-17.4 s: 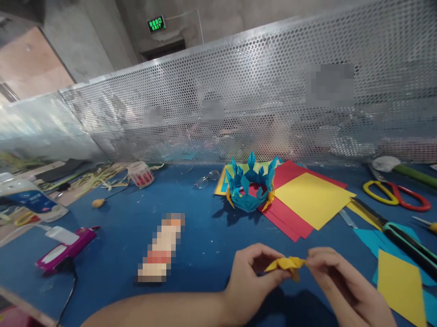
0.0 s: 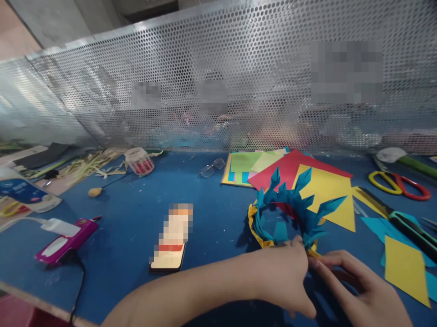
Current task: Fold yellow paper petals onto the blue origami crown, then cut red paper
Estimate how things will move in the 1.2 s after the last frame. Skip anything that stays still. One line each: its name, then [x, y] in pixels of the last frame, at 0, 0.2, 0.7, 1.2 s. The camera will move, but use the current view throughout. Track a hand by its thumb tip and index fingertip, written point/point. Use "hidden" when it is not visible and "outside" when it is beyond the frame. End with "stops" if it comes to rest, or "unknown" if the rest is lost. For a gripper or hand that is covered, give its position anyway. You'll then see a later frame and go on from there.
left hand: [317, 320]/[298, 237] [313, 321]/[302, 239] outside/[300, 252] [317, 305]/[305, 264]
right hand: [313, 262]/[316, 270] [311, 260]/[315, 267] [314, 258]/[311, 259] [313, 258]/[311, 260]

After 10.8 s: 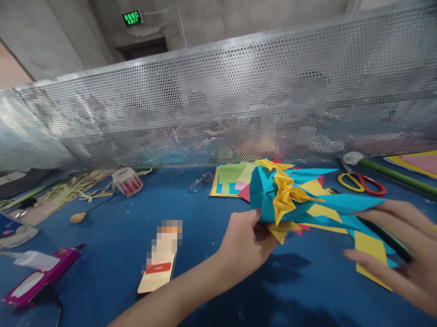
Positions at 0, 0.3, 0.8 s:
blue origami crown: [290, 197] [289, 197] [290, 207]
left hand: [290, 234]/[291, 226] [279, 235]/[281, 223] [283, 236]/[282, 231]
right hand: [357, 247]/[347, 212] [295, 227]/[294, 217] [293, 235]/[291, 229]

